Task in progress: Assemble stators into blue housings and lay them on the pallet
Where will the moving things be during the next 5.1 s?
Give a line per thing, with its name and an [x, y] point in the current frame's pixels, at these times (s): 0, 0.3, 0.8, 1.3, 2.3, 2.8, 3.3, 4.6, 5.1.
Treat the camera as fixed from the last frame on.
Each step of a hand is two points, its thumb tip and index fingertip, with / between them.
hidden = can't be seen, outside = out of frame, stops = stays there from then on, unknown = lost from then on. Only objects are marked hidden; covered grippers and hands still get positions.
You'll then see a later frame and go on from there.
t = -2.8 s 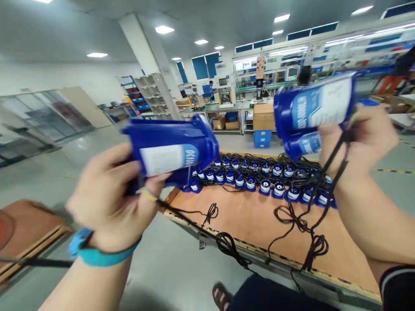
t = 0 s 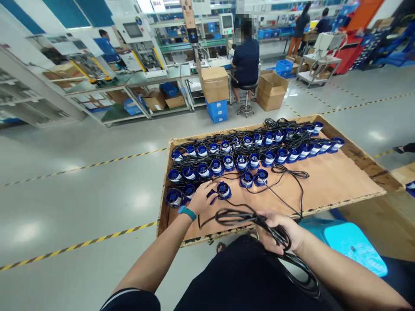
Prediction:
bundle of black power cables: [272, 235] [261, 220] [256, 203] [248, 225] [258, 222] [265, 250] hidden [186, 140] [184, 151]
left hand: [215, 193]/[216, 185] [187, 227]/[196, 219] [301, 190]/[303, 184] unknown
right hand: [268, 225]/[262, 228] [253, 203]/[251, 210] [247, 197]/[255, 202] [275, 242]/[249, 228] [271, 219]/[268, 233] [262, 256]/[274, 257] unknown

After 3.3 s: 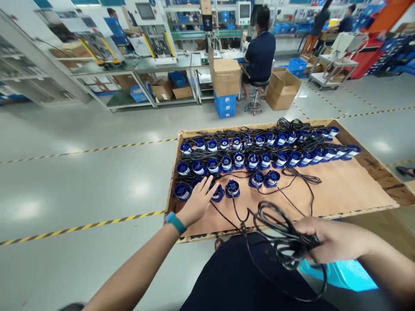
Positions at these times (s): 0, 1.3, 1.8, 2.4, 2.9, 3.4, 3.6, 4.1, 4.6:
bundle of black power cables: hidden [208, 136] [202, 147] [198, 168] [191, 177] [206, 176] [207, 175] [204, 177] [204, 177]
left hand: [207, 200]/[219, 186] [221, 198]/[207, 175] [221, 189]/[220, 177] [232, 183]/[222, 171] [236, 186]/[226, 176] [239, 185]/[230, 173] [236, 180]/[230, 172] [227, 179]/[229, 171] [242, 184]/[243, 167]

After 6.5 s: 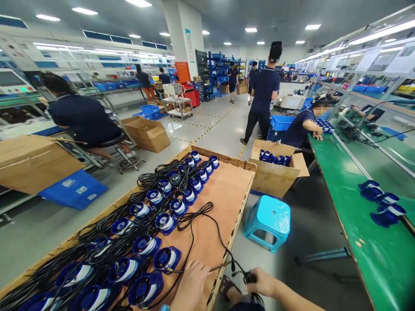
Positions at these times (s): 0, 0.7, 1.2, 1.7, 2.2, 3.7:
blue stator housing with label: [145, 289] [145, 289] [146, 287] [148, 276] hidden outside
bundle of black power cables: [201, 220] [196, 215] [213, 238] [195, 259] [177, 192] outside
left hand: [205, 271]/[207, 279] outside/[130, 308] outside/[130, 292] [145, 285]/[149, 272] outside outside
right hand: [246, 294]/[250, 290] [185, 223]/[187, 220] [211, 244]/[208, 247] outside [163, 214]/[164, 214] outside

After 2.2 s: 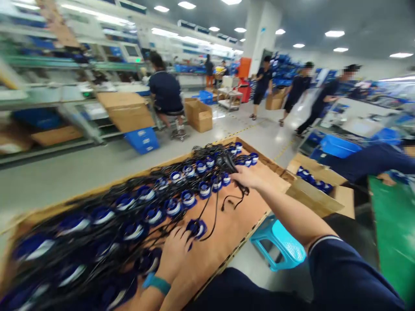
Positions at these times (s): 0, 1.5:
bundle of black power cables: [230, 168] [150, 231]
left hand: [192, 237]/[193, 234] [176, 251]/[172, 238]
right hand: [232, 177]/[233, 178] [166, 240]/[158, 222]

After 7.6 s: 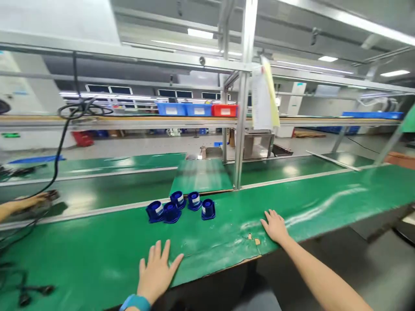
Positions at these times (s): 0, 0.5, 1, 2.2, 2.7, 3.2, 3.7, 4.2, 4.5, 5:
right hand: [261, 218]/[265, 211] [258, 219]/[263, 213] [247, 209]/[255, 205] unknown

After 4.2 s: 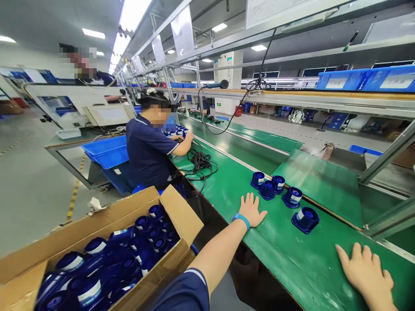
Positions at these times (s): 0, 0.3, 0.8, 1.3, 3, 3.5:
right hand: [339, 246]/[349, 243] [345, 263]/[351, 259] [353, 263]/[356, 259] [356, 265]/[357, 260] [263, 240]/[258, 224] unknown

